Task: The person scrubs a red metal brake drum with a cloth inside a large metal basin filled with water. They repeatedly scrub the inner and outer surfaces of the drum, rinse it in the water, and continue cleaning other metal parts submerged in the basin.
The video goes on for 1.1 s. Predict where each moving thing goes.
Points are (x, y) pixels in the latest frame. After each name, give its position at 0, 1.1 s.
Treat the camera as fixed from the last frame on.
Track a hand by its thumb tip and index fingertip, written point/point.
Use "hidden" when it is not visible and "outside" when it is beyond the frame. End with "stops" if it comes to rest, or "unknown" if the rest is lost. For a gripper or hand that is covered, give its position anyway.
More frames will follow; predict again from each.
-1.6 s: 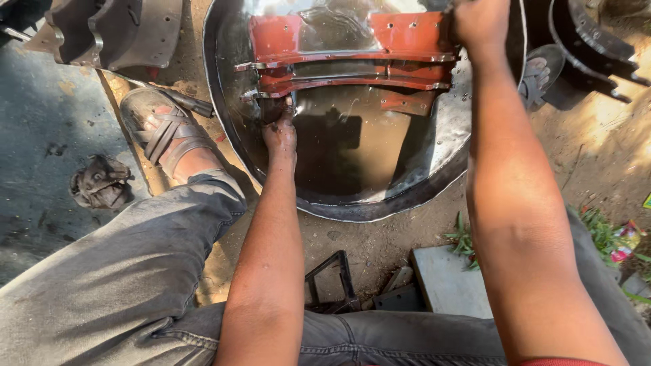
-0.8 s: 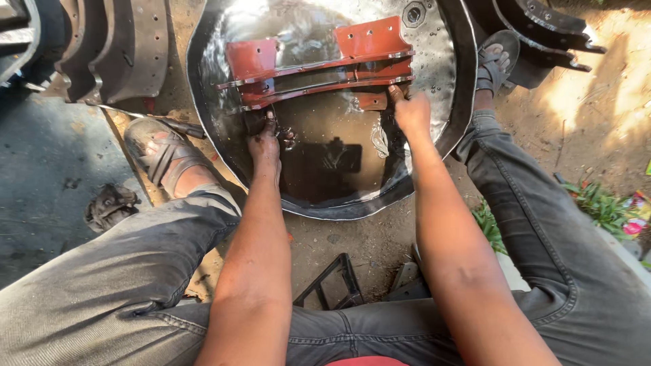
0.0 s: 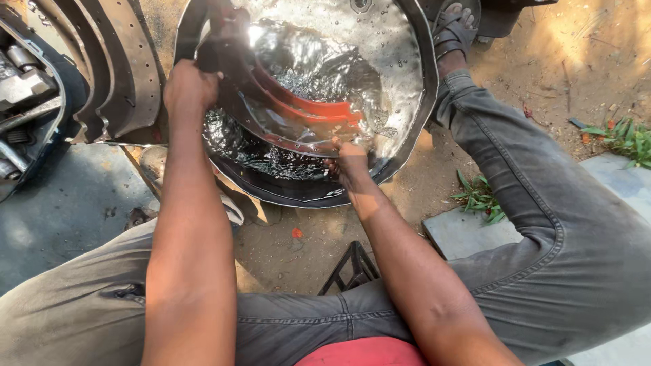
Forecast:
red curved metal brake shoe: (262, 97) (242, 105)
left hand: (222, 75)/(202, 71) (212, 51)/(199, 45)
right hand: (335, 140)/(332, 145) (344, 130)/(363, 112)

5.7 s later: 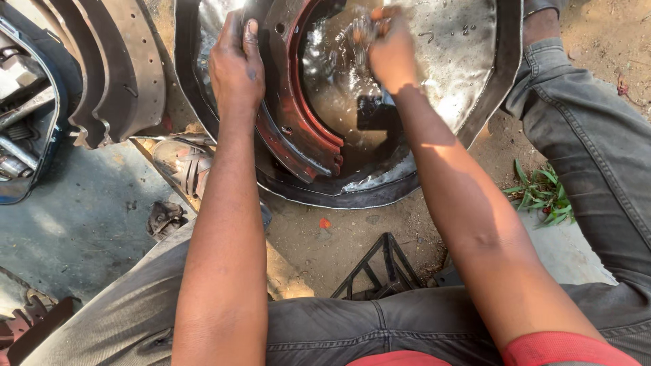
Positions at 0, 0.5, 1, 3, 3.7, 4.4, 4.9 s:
red curved metal brake shoe: (285, 86) (280, 88) (279, 87) hidden (281, 88) (285, 70) (275, 72)
dark wet scrubbing cloth: (368, 33) hidden hidden (355, 160) (332, 93) (294, 71) (289, 76)
right hand: (374, 44)/(376, 21) outside unknown

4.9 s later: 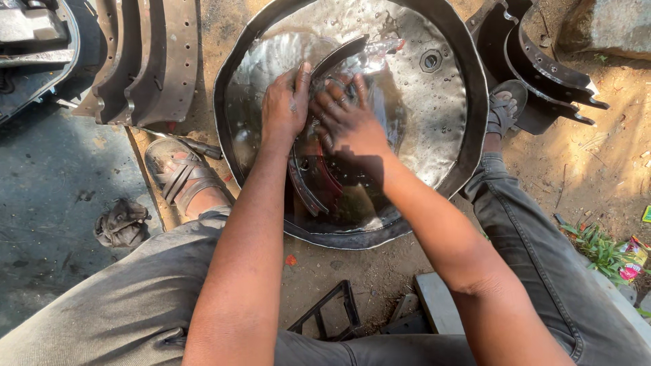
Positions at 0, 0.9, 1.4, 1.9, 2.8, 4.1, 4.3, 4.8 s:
red curved metal brake shoe: (308, 117) (312, 115) (311, 116) (314, 115) (310, 113) (314, 101) (306, 110) (311, 99)
dark wet scrubbing cloth: (323, 124) (361, 85) (396, 71) (378, 169) (378, 90) (307, 136) (316, 95) (305, 117)
right hand: (316, 121)/(316, 95) (350, 73)/(379, 41) (387, 71)/(393, 62) (376, 168)/(379, 161) (362, 96)/(374, 82) (314, 137)/(305, 128) (311, 125)/(309, 117) (305, 140)/(300, 136)

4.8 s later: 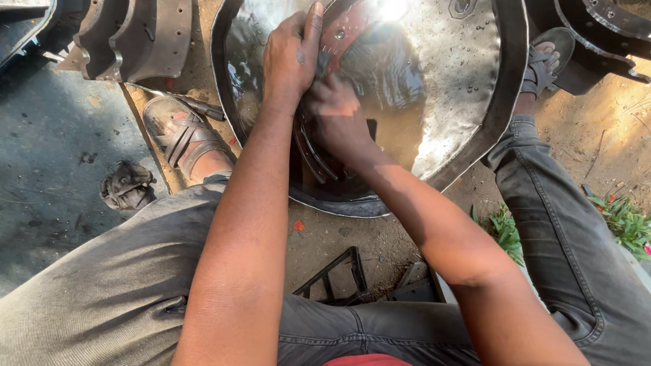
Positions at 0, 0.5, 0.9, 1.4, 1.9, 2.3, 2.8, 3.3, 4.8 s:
red curved metal brake shoe: (325, 61) (327, 62) (320, 76) (324, 84) (325, 70) (328, 72) (323, 80) stops
dark wet scrubbing cloth: (317, 81) (322, 78) (336, 54) (356, 23) (329, 77) (310, 116) (427, 118) (374, 88) (321, 121)
right hand: (317, 107)/(312, 103) (324, 81)/(318, 72) (325, 64)/(327, 47) (362, 29)/(367, 14) unknown

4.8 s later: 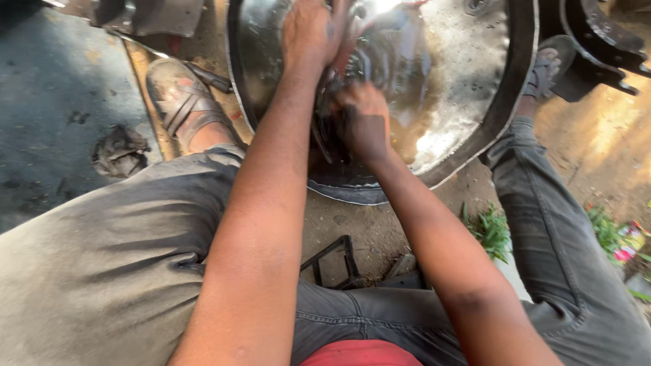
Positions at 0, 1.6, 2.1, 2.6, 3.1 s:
red curved metal brake shoe: (336, 56) hidden hidden (329, 70) (322, 67)
dark wet scrubbing cloth: (332, 100) (341, 122) (377, 115) (376, 93) (339, 132)
right hand: (336, 108)/(337, 100) (347, 115)/(341, 103) (389, 121)/(387, 106) (366, 97)/(385, 73) (338, 135)/(333, 120)

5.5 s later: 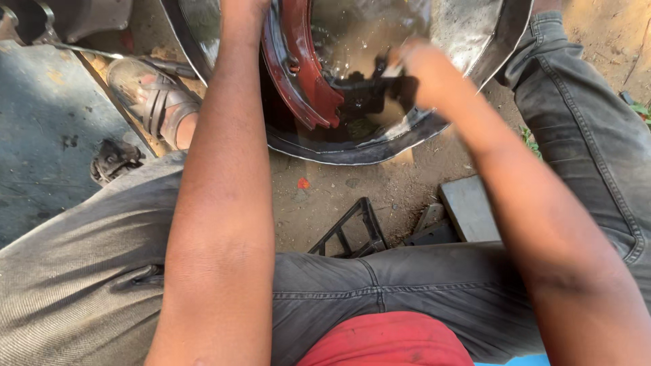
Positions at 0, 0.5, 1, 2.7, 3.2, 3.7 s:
red curved metal brake shoe: hidden (296, 37) (293, 40) (288, 30) (287, 30) (294, 16)
dark wet scrubbing cloth: (393, 71) (372, 52) (346, 28) hidden hidden outside
right hand: (386, 87)/(392, 55) (363, 64)/(350, 54) (338, 34)/(338, 16) outside outside outside

